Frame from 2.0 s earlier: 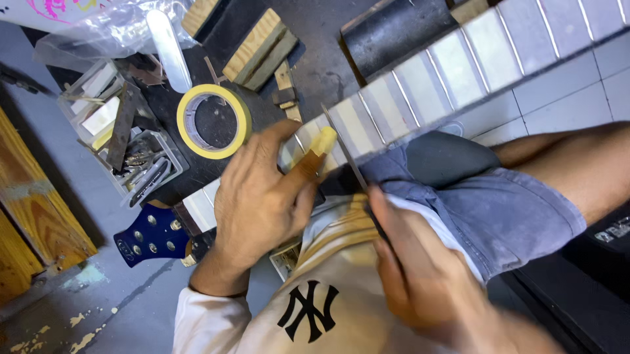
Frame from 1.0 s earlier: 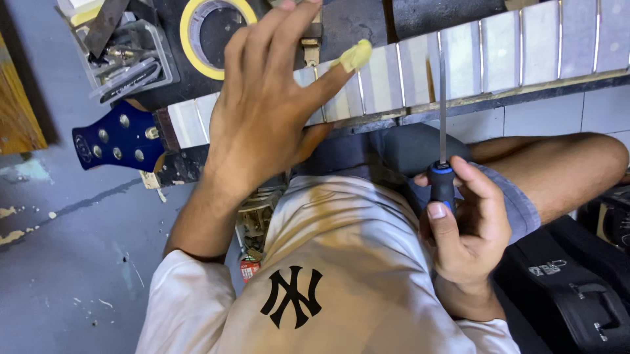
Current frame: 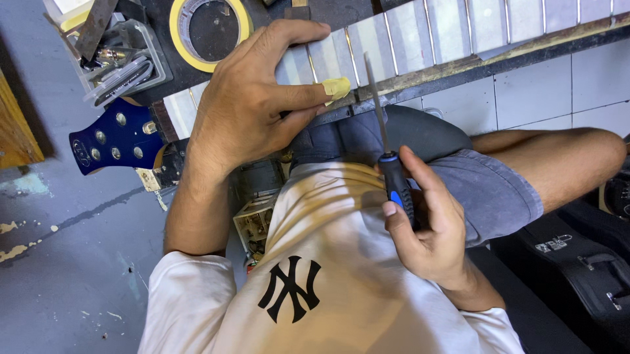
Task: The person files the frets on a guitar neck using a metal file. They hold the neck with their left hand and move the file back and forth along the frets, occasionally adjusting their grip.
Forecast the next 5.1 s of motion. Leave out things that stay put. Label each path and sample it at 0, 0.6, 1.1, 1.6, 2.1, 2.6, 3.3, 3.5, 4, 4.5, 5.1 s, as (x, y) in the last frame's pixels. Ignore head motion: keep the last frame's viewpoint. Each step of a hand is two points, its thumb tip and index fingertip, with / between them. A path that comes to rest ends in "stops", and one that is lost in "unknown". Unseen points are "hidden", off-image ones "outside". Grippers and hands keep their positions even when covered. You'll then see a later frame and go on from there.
metal file with black and blue handle: (387, 146) (371, 161) (369, 127) (368, 143) (376, 147) (411, 105) (428, 138) (423, 137) (417, 129) (407, 142) (395, 65)
left hand: (327, 94)/(323, 98) (330, 93)/(336, 92) (335, 90)/(344, 81) (325, 84)/(346, 81) (331, 89)/(339, 90) (330, 96)/(332, 91) (337, 94)/(334, 72) (336, 95)/(346, 74) (342, 92)/(364, 76) (335, 90)/(366, 75) (336, 90)/(334, 89)
right hand: (390, 203)/(405, 154) (370, 221)/(372, 171) (380, 180)/(385, 131) (378, 202)/(381, 152) (389, 196)/(394, 149) (414, 175)/(429, 120) (425, 200)/(454, 143) (422, 197)/(441, 145) (423, 193)/(403, 179) (422, 199)/(402, 205) (405, 147)/(402, 169)

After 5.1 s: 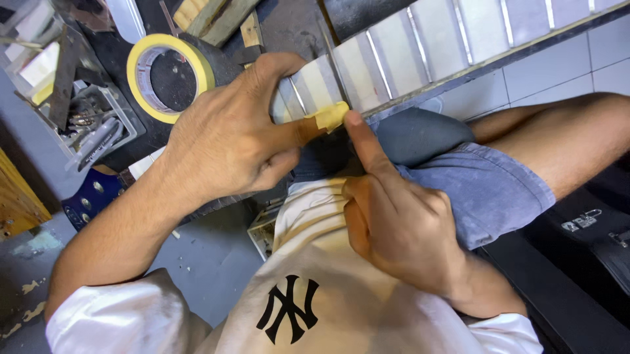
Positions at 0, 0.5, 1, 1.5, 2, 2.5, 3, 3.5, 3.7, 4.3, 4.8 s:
metal file with black and blue handle: (346, 106) (357, 116) (368, 163) (367, 160) (381, 139) (374, 173) (364, 147) (374, 163) (362, 143) (389, 199) (388, 199)
left hand: (291, 139)/(290, 137) (291, 144)/(325, 118) (291, 142)/(321, 121) (294, 139)/(320, 121) (294, 142)/(313, 124) (298, 141)/(320, 124) (291, 135)/(314, 114) (295, 140)/(312, 107) (293, 137)/(313, 105) (296, 135)/(322, 121) (295, 136)/(325, 127)
right hand: (369, 192)/(370, 213) (377, 189)/(366, 181) (385, 218)/(390, 171) (384, 219)/(382, 170) (394, 197)/(396, 145) (395, 228)/(396, 179) (382, 208)/(379, 153) (390, 220)/(387, 160) (381, 208)/(376, 147) (411, 244)/(408, 203) (403, 239)/(397, 206)

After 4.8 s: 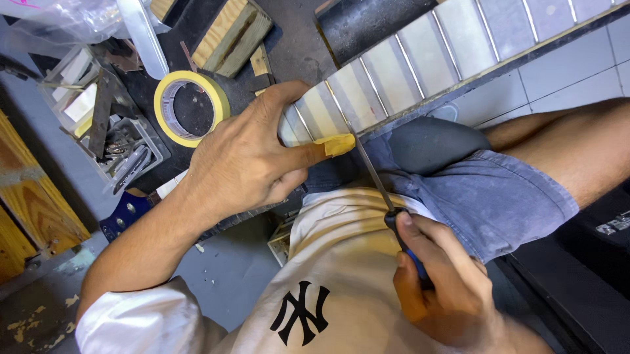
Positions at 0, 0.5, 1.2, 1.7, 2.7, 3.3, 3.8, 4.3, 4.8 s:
metal file with black and blue handle: (390, 208) (372, 167) (391, 209) (368, 165) (377, 178) (357, 146) (366, 154) (367, 155) (391, 213)
left hand: (300, 153)/(327, 144) (304, 156)/(320, 144) (304, 157)/(296, 161) (304, 158)/(315, 128) (302, 158)/(317, 131) (306, 160)/(314, 133) (306, 152)/(320, 138) (308, 163)/(322, 140) (308, 158)/(321, 148)
right hand: (407, 247)/(399, 215) (396, 216)/(397, 170) (404, 252)/(397, 210) (386, 219)/(376, 173) (398, 230)/(392, 174) (372, 206)/(367, 146) (389, 213)/(381, 166) (391, 208)/(381, 159) (407, 248)/(404, 211)

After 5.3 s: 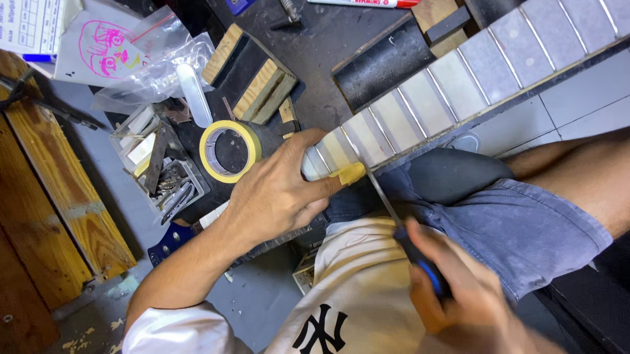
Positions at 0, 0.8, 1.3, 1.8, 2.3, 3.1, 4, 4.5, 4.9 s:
metal file with black and blue handle: (399, 226) (395, 220) (405, 238) (407, 239) (402, 235) (371, 183) (447, 218) (489, 195) (498, 195)
left hand: (328, 193)/(336, 177) (327, 188)/(330, 181) (326, 190)/(338, 177) (327, 190)/(337, 180) (327, 187)/(339, 176) (324, 188)/(331, 162) (351, 178)/(330, 174) (360, 178)/(329, 173) (360, 178)/(329, 173)
right hand: (419, 263)/(415, 221) (417, 263)/(412, 216) (428, 284)/(419, 239) (424, 276)/(418, 235) (424, 276)/(417, 232) (392, 232)/(386, 184) (484, 262)/(472, 221) (524, 239)/(512, 197) (533, 239)/(525, 197)

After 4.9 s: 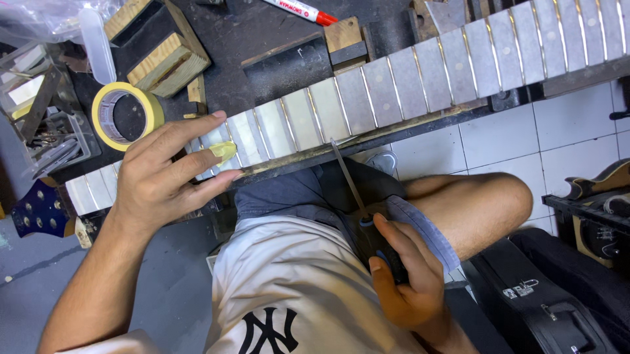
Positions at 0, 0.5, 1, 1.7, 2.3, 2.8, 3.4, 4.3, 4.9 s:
metal file with black and blue handle: (363, 214) (379, 215) (382, 212) (411, 211) (428, 201) (384, 221) (314, 224) (315, 207) (264, 221)
left hand: (242, 173)/(211, 162) (241, 172)/(212, 161) (242, 172)/(210, 159) (241, 169)/(213, 127) (241, 172)/(212, 129) (247, 171)/(217, 130) (240, 172)/(224, 132) (187, 130)/(175, 97) (195, 186)/(195, 161)
right hand: (380, 257)/(380, 220) (391, 257)/(395, 220) (392, 258)/(399, 220) (418, 255)/(425, 217) (433, 250)/(446, 210) (389, 262)/(401, 226) (320, 268)/(328, 230) (310, 263)/(335, 221) (271, 267)/(279, 229)

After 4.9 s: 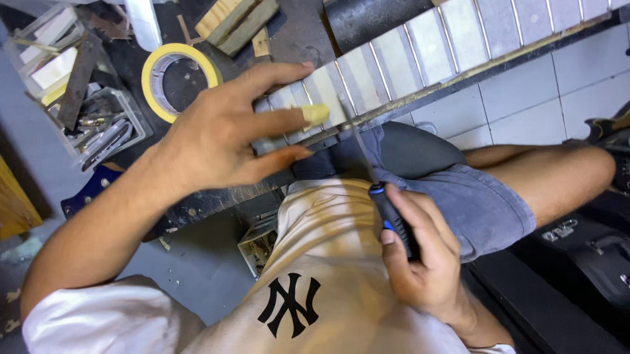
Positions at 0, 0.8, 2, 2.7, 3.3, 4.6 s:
metal file with black and blue handle: (374, 182) (365, 151) (369, 148) (368, 147) (376, 176) (363, 143)
left hand: (306, 149)/(303, 120) (296, 144)/(325, 120) (300, 146)/(319, 116) (294, 148)/(320, 114) (292, 146)/(320, 123) (294, 144)/(318, 116)
right hand: (392, 229)/(395, 188) (373, 206)/(374, 162) (377, 207)/(378, 149) (383, 204)/(380, 150) (387, 234)/(379, 188) (379, 193)/(377, 147)

